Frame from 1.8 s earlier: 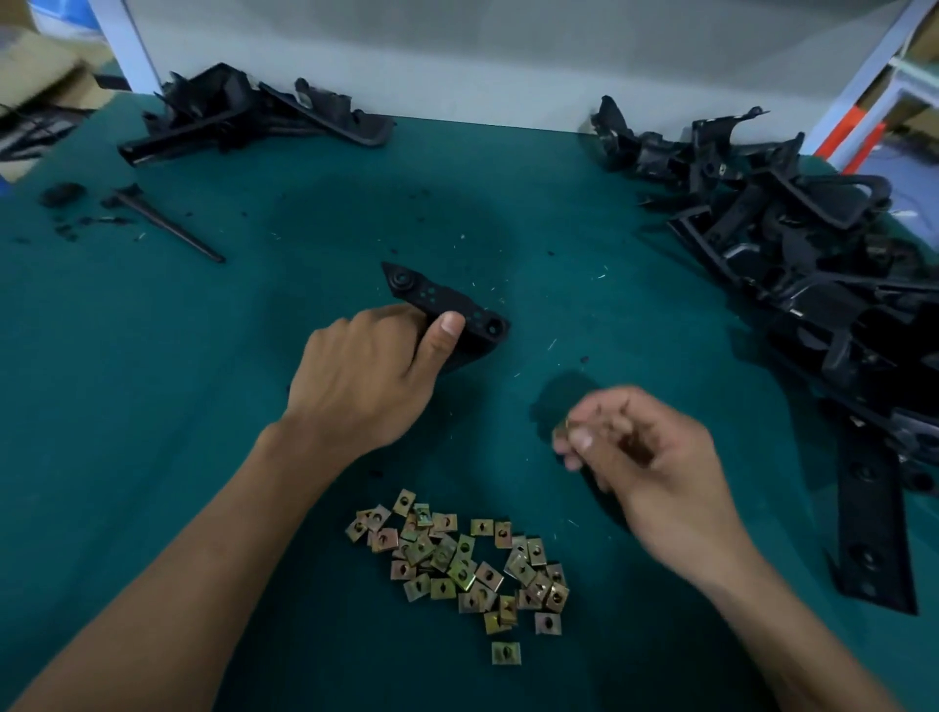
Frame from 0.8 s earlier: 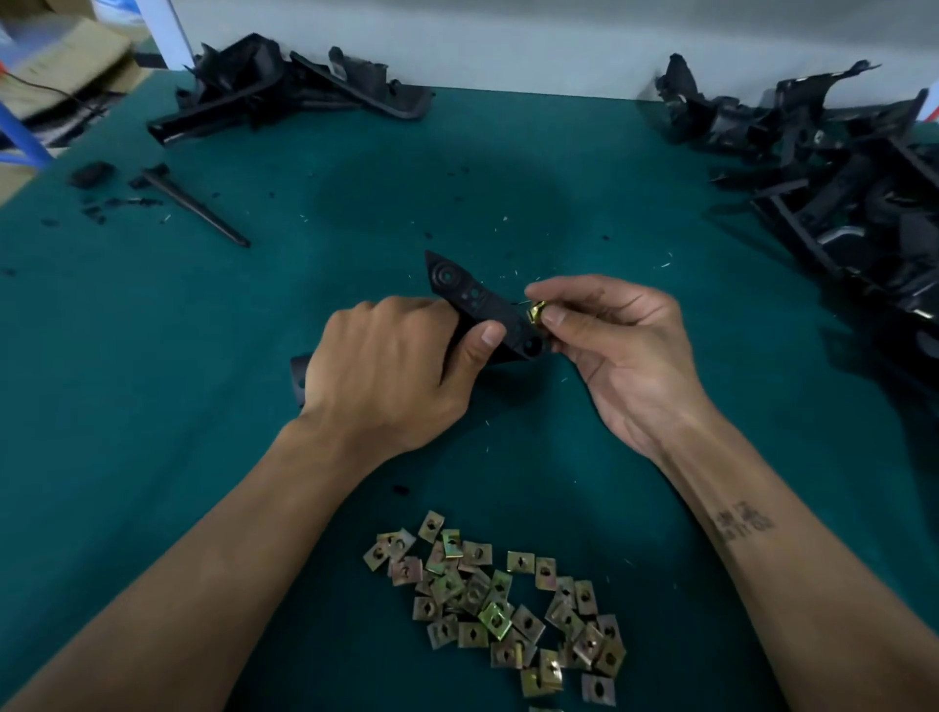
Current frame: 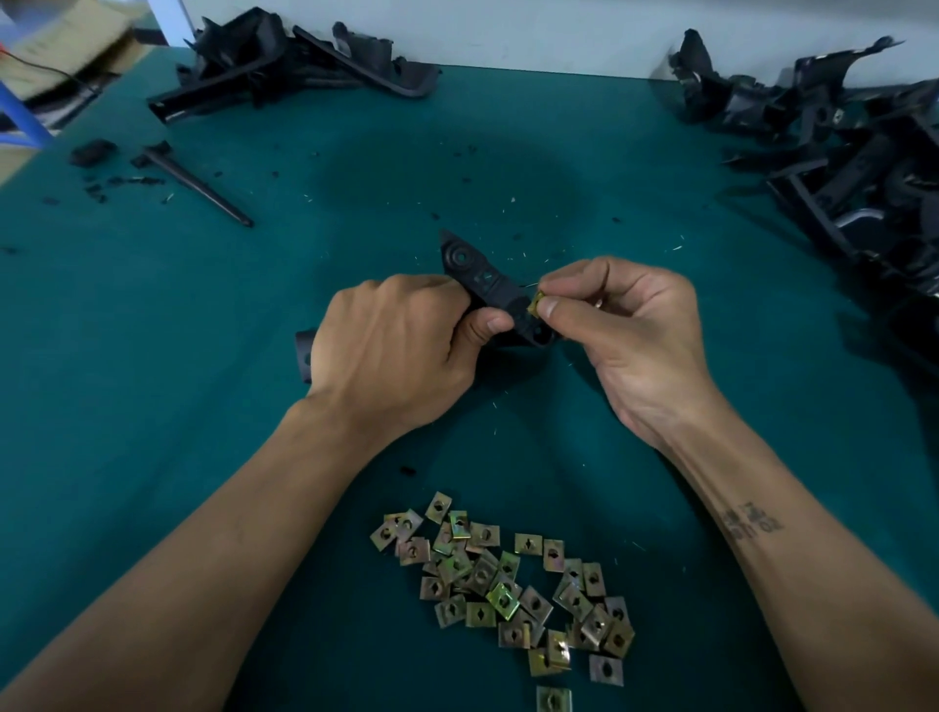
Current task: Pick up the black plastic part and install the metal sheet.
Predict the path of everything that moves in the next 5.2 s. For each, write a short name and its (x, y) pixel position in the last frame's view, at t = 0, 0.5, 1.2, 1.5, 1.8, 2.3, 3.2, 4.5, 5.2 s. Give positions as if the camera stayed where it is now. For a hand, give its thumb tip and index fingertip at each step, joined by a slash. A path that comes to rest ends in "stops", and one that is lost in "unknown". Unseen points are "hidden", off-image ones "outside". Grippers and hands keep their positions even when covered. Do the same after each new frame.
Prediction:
black plastic bracket: (486, 291) (478, 284) (465, 269) (494, 299) (506, 308) (508, 308) (511, 303) (505, 302) (500, 321)
brass metal clip: (536, 304) (517, 308) (493, 270) (532, 328) (540, 344) (539, 348) (542, 341) (539, 347) hidden
brass metal clip: hidden hidden hidden hidden (562, 266) (553, 266) (536, 266) (531, 278) (494, 300)
left hand: (511, 299)/(449, 331) (491, 285)/(431, 327) (442, 244)/(394, 321) (502, 297)/(442, 346) (509, 311)/(446, 351) (501, 299)/(447, 352) (508, 301)/(457, 339) (517, 301)/(464, 337) (502, 302)/(450, 344)
right hand: (537, 307)/(547, 297) (562, 310)/(527, 308) (502, 321)/(501, 321) (530, 306)/(515, 281) (561, 270)/(553, 258) (563, 280)/(549, 275) (542, 270)/(557, 253) (527, 293)/(547, 300) (522, 327)/(512, 316)

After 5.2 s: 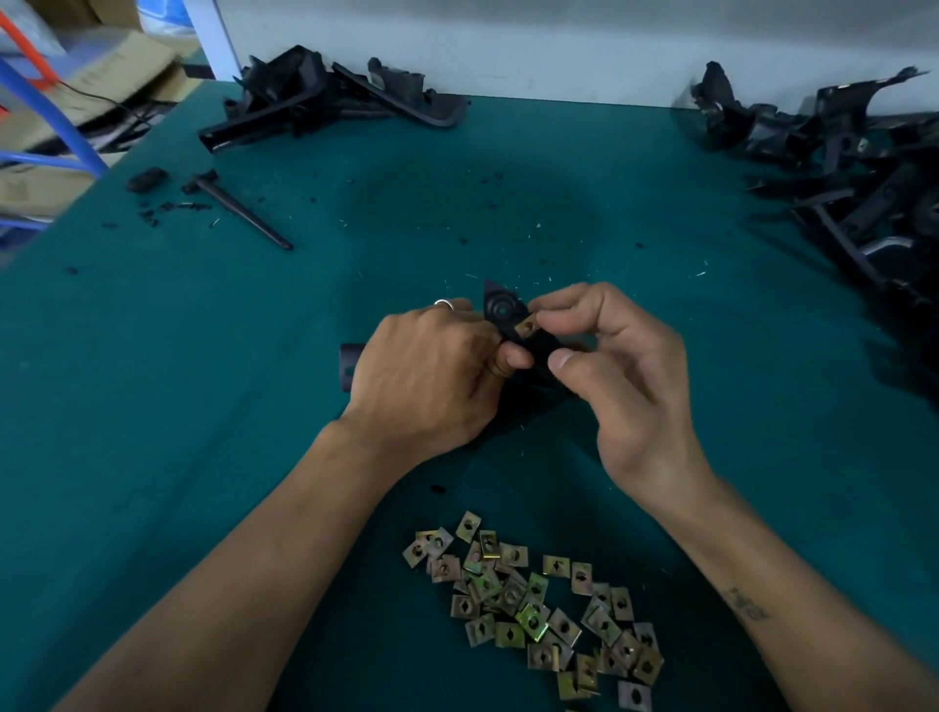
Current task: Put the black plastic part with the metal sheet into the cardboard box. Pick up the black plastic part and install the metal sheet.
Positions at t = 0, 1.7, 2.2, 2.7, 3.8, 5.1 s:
black plastic bracket: (531, 346) outside hidden hidden hidden hidden
black plastic bracket: (402, 97) (402, 97) (402, 97) (402, 97) (453, 86) (532, 279)
left hand: (535, 329)/(480, 366) outside unknown
right hand: (554, 353)/(542, 341) outside unknown

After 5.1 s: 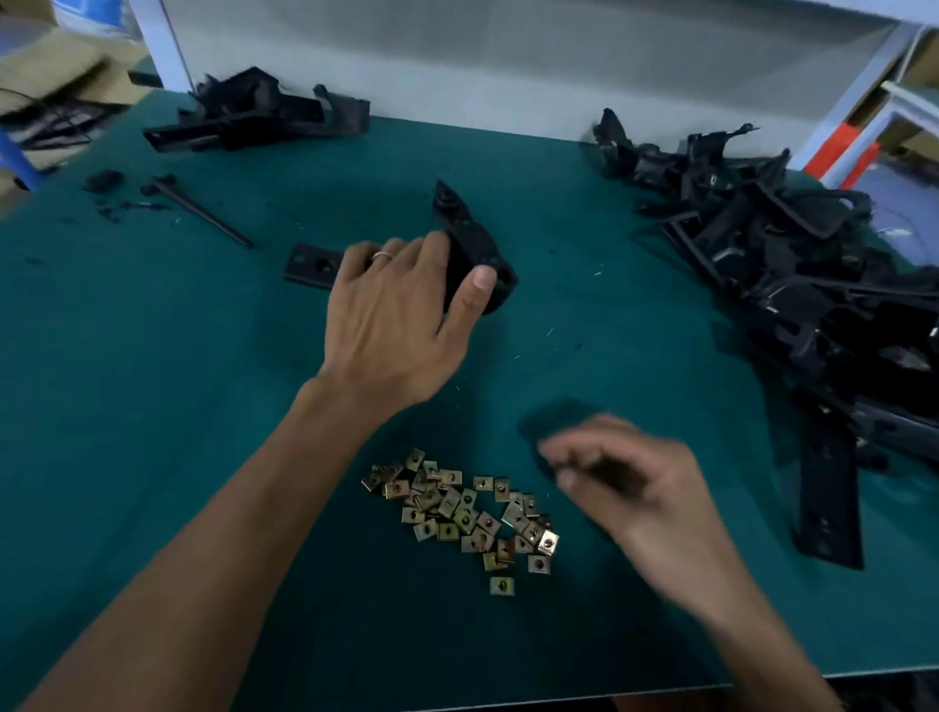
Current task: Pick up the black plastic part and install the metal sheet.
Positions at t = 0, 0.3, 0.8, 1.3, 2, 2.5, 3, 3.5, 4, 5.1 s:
black plastic bracket: (455, 257) (441, 287) (429, 279) (424, 275) (440, 279) (438, 278) (432, 278) (427, 279) stops
brass metal clip: (547, 543) (547, 543) (540, 446) (495, 286) (479, 286) (474, 287) (488, 284) (483, 293) (475, 297) (465, 305)
left hand: (483, 255)/(441, 286) (451, 284)/(416, 326) (452, 289)/(417, 315) (452, 290)/(419, 307) (450, 283)/(439, 309) (448, 280)/(436, 310) (444, 279)/(420, 315) (434, 279)/(411, 318) (435, 280)/(412, 317) (429, 283)/(406, 311)
right hand: (555, 475)/(543, 454) (551, 549)/(543, 514) (546, 452)/(538, 443) (495, 283)/(494, 282) (484, 297)/(483, 278) (474, 298)/(480, 284) (496, 290)/(495, 282) (488, 302)/(486, 285) (478, 300)/(479, 287) (466, 300)/(472, 293)

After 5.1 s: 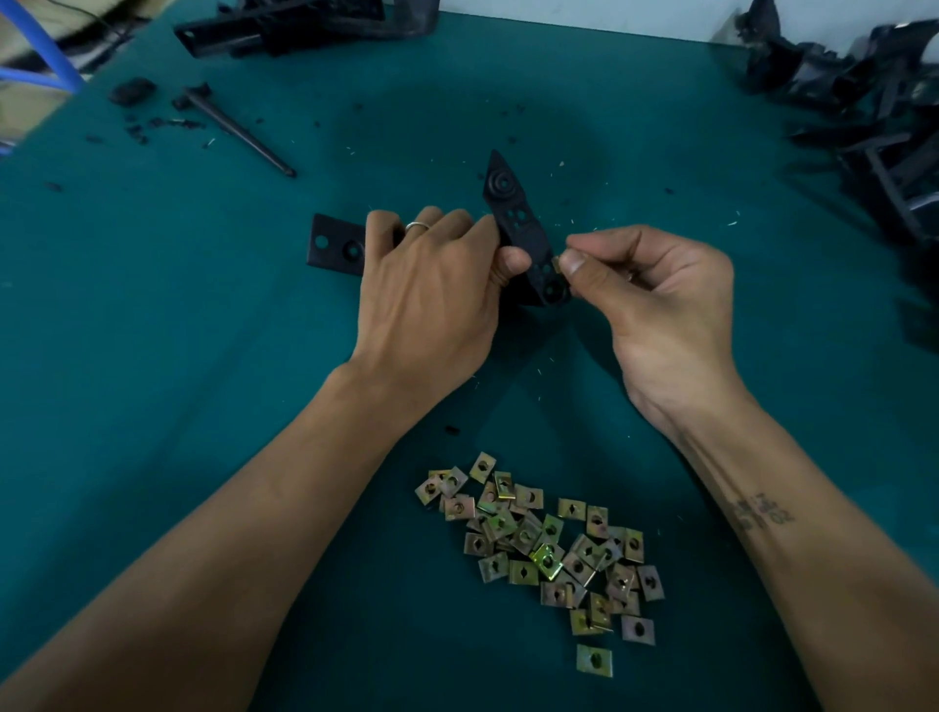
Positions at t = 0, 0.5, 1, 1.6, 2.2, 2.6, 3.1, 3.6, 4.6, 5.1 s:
black plastic bracket: (518, 235) (519, 234) (520, 224) (513, 232) (511, 228) (524, 234) (528, 234) (545, 264) (554, 268) (557, 272)
brass metal clip: (559, 263) (552, 265) (564, 250) (551, 263) (549, 248) (563, 259) (564, 260) (576, 294) (586, 304) (586, 305)
brass metal clip: hidden hidden hidden hidden hidden hidden (605, 541) (617, 233) (571, 238) (552, 252)
left hand: (512, 230)/(476, 267) (510, 229)/(482, 264) (509, 228)/(477, 267) (508, 225)/(476, 278) (519, 223)/(465, 288) (522, 227)/(477, 295) (523, 227)/(480, 293) (544, 254)/(480, 307) (562, 262)/(493, 306) (561, 268)/(500, 307)
right hand: (560, 256)/(572, 247) (555, 263)/(568, 250) (526, 276)/(558, 260) (533, 274)/(576, 285) (597, 476)/(596, 464) (592, 534)/(606, 538) (596, 545)/(608, 550) (614, 246)/(630, 230) (567, 241)/(585, 239) (578, 233)/(566, 288)

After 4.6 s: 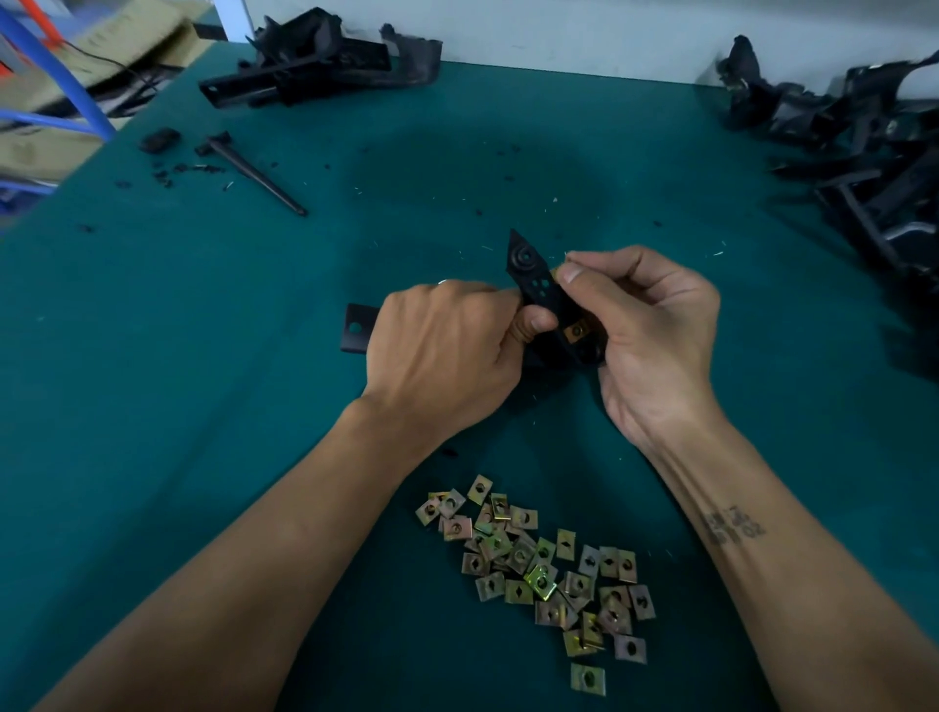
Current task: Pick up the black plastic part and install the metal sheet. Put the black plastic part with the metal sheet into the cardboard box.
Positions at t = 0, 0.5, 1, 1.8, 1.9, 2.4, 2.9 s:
black plastic bracket: (546, 299) (549, 302) (556, 303) (719, 187) (937, 274) outside outside
brass metal clip: (577, 332) (577, 333) (619, 268) (724, 107) outside outside hidden
brass metal clip: (562, 272) (544, 285) (551, 289) (625, 152) (853, 203) outside hidden
left hand: (553, 294)/(491, 334) (552, 299)/(497, 335) (497, 328)/(497, 333) (687, 242)/(657, 289) (891, 358)/(823, 369) outside outside
right hand: (558, 273)/(574, 272) (567, 268)/(558, 317) (538, 303)/(564, 304) (663, 340)/(653, 313) (831, 443)/(822, 399) outside outside

